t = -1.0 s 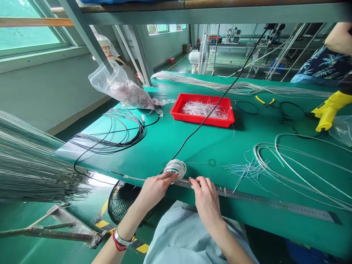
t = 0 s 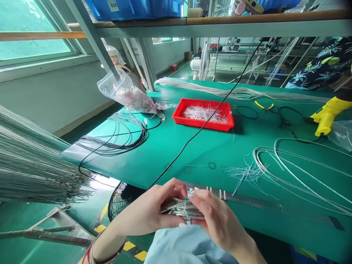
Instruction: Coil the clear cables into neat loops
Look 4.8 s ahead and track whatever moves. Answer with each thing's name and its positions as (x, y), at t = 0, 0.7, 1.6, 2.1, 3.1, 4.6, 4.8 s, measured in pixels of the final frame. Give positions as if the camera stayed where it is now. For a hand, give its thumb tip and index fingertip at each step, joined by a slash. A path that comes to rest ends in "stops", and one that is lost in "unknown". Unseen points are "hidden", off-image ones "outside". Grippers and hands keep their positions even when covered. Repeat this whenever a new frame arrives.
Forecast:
coiled clear USB cable: (183, 209) (196, 221) (199, 220) (186, 238) (176, 173) stops
left hand: (189, 222)/(187, 200) (201, 219)/(201, 207) (193, 213)/(194, 204) (182, 235)/(182, 228) (169, 184)/(180, 182) (174, 183)/(184, 177) (175, 183)/(184, 177)
right hand: (193, 215)/(187, 199) (210, 223)/(202, 205) (213, 218)/(208, 205) (190, 233)/(186, 230) (200, 187)/(189, 185) (206, 192)/(196, 188) (207, 193)/(196, 188)

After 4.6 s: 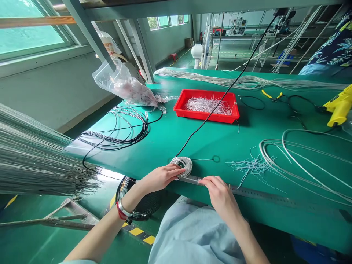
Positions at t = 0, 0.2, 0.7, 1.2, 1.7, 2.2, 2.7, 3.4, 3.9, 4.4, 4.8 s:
coiled clear USB cable: (181, 166) (181, 166) (182, 166) (182, 161) (208, 176) (202, 164) (183, 170) (178, 170) (174, 170) stops
left hand: (178, 177)/(187, 171) (178, 177)/(187, 171) (177, 176)/(187, 171) (192, 173)/(186, 168) (199, 160)/(203, 172) (184, 168)/(199, 166) (166, 177)/(168, 181) (177, 187)/(179, 187) (199, 188)/(209, 184) (203, 183)/(210, 180) (181, 193)/(189, 194)
right hand: (210, 185)/(199, 182) (211, 186)/(200, 181) (213, 187)/(201, 181) (218, 175)/(206, 169) (221, 180)/(207, 159) (206, 161)/(205, 144) (184, 167)/(180, 157) (179, 168)/(176, 159) (177, 169)/(173, 159) stops

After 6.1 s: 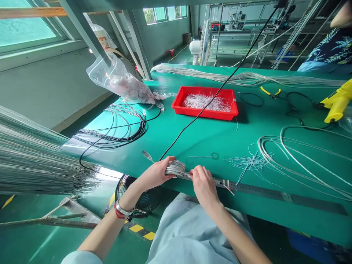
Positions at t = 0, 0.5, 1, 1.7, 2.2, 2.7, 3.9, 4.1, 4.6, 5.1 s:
coiled clear USB cable: (175, 168) (176, 168) (176, 168) (177, 169) (176, 168) (176, 167) (200, 168) (214, 178) (217, 183) (211, 178)
left hand: (176, 174)/(177, 161) (176, 174)/(177, 161) (176, 174)/(177, 162) (176, 175)/(177, 162) (179, 174)/(177, 164) (176, 177)/(175, 160) (198, 169)/(204, 160) (208, 174)/(220, 169) (208, 174)/(219, 172) (216, 183)/(214, 166)
right hand: (195, 173)/(192, 176) (188, 172)/(187, 176) (191, 171)/(187, 173) (179, 177)/(181, 163) (181, 174)/(182, 166) (182, 173)/(182, 166) (237, 195)/(229, 184) (244, 172)/(234, 160) (229, 167)/(221, 163) (231, 177)/(230, 171)

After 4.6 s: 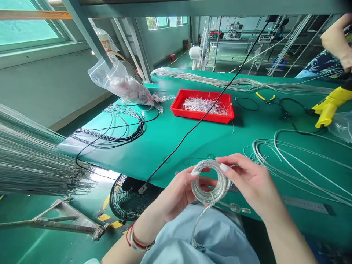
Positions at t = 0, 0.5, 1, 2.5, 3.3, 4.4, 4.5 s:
coiled clear USB cable: (210, 181) (205, 176) (203, 178) (205, 187) (203, 187) (188, 171) (177, 159)
left hand: (201, 172)/(212, 171) (209, 181)/(209, 165) (205, 191)/(200, 157) (200, 185)/(204, 164) (204, 183)/(207, 168) (189, 156)/(193, 158) (180, 147)/(185, 148)
right hand: (222, 166)/(215, 162) (223, 175)/(222, 170) (221, 173)/(222, 173) (219, 187)/(212, 182) (218, 177)/(222, 195) (202, 194)/(203, 166) (203, 201)/(197, 182)

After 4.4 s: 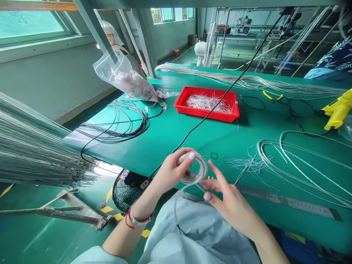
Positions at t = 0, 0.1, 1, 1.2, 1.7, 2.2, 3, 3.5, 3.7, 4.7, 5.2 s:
coiled clear USB cable: (192, 168) (181, 156) (181, 163) (182, 165) (183, 166) (183, 166) (194, 170) (190, 176) (191, 174) (172, 167) (169, 167)
left hand: (194, 154)/(198, 156) (185, 144)/(189, 145) (182, 161)/(186, 154) (182, 166)/(186, 157) (183, 173)/(188, 161) (183, 172)/(187, 161) (201, 165)/(204, 169) (202, 170)/(202, 182) (194, 166)/(209, 188) (189, 203)/(196, 199) unknown
right hand: (205, 192)/(207, 164) (206, 199)/(201, 180) (210, 181)/(207, 180) (211, 180)/(206, 178) (225, 183)/(227, 173) (221, 192)/(215, 183) (209, 167)/(202, 156) (199, 173)/(189, 166) (199, 168)/(190, 160) (178, 165)/(169, 158) (175, 167)/(167, 160)

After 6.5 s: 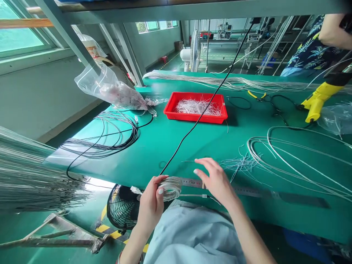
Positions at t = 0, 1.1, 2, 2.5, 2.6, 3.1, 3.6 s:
coiled clear USB cable: (169, 188) (177, 196) (186, 211) (190, 212) (193, 213) (194, 212) (196, 216)
white twist tie: (192, 161) (186, 207) (190, 188) (190, 189) (193, 191) (201, 195) (199, 199)
left hand: (162, 187)/(168, 179) (175, 184)/(176, 186) (190, 200)/(194, 194) (193, 202)/(197, 197) (194, 203)/(199, 198) (203, 211)/(202, 202) (214, 229)/(199, 208)
right hand: (195, 172)/(194, 161) (194, 213)/(194, 218) (203, 213)/(193, 217) (193, 216)/(185, 222) (194, 218)/(187, 225) (203, 214)/(205, 216) (206, 212)/(203, 207)

